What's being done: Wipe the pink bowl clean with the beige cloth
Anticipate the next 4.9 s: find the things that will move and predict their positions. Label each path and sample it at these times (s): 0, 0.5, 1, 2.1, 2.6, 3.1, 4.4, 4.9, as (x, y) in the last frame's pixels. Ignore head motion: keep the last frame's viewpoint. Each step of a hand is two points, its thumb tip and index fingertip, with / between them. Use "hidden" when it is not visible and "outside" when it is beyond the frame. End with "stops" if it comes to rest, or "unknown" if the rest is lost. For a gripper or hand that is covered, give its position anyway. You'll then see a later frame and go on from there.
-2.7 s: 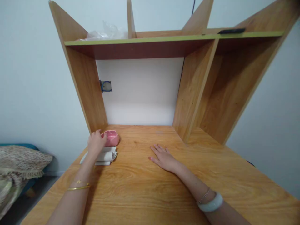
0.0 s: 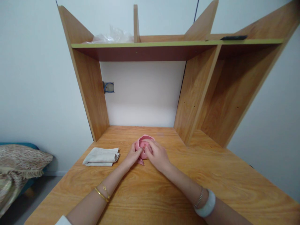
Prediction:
pink faceted bowl: (145, 145) (146, 146) (145, 153) (147, 147) (145, 146) (148, 150) (148, 140) (146, 142)
beige cloth: (101, 157) (114, 144) (124, 134) (164, 147) (152, 146) hidden (157, 160) (156, 163)
left hand: (143, 146)/(141, 143) (142, 146)/(139, 146) (144, 147)/(144, 146) (144, 146)/(141, 143) (145, 147)/(139, 139) (147, 154)/(144, 137) (153, 157)/(137, 134) (149, 155)/(141, 139)

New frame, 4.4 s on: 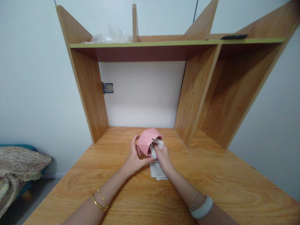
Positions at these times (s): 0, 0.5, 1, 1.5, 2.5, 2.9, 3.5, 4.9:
pink faceted bowl: (148, 141) (147, 143) (146, 145) (145, 150) (149, 143) (145, 151) (149, 141) (146, 141)
left hand: (154, 159)/(137, 135) (149, 157)/(141, 141) (147, 158)/(139, 136) (145, 158)/(139, 138) (150, 157)/(142, 141) (144, 156)/(139, 137) unknown
right hand: (153, 143)/(152, 144) (148, 146)/(151, 141) (153, 143)/(162, 133) (152, 147)/(156, 135) (153, 144)/(161, 133) (151, 148)/(158, 133) (158, 144)/(161, 133) (155, 142)/(158, 133)

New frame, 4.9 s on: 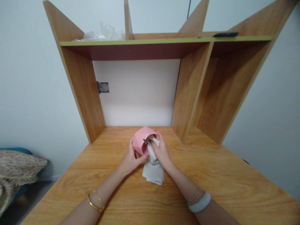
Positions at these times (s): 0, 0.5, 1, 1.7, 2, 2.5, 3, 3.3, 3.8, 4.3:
pink faceted bowl: (143, 140) (142, 144) (141, 149) (140, 141) (140, 146) (141, 150) (141, 139) (141, 146) (136, 143) (136, 139)
beige cloth: (153, 164) (153, 167) (152, 166) (151, 169) (151, 170) (151, 171) (149, 172) (150, 174) (152, 157) (142, 172)
left hand: (147, 154)/(135, 136) (142, 156)/(136, 136) (140, 153)/(135, 137) (144, 152)/(132, 134) (141, 155)/(135, 136) (140, 153)/(136, 136) (144, 152)/(132, 133) (143, 156)/(135, 136) (133, 143)/(132, 141) (130, 140)/(130, 142)
right hand: (151, 140)/(154, 131) (149, 144)/(157, 132) (149, 147)/(151, 133) (145, 146)/(147, 139) (146, 146)/(153, 135) (149, 147)/(153, 132) (147, 145)/(151, 135) (148, 146)/(156, 134) (154, 140)/(158, 133) (143, 150)/(143, 154)

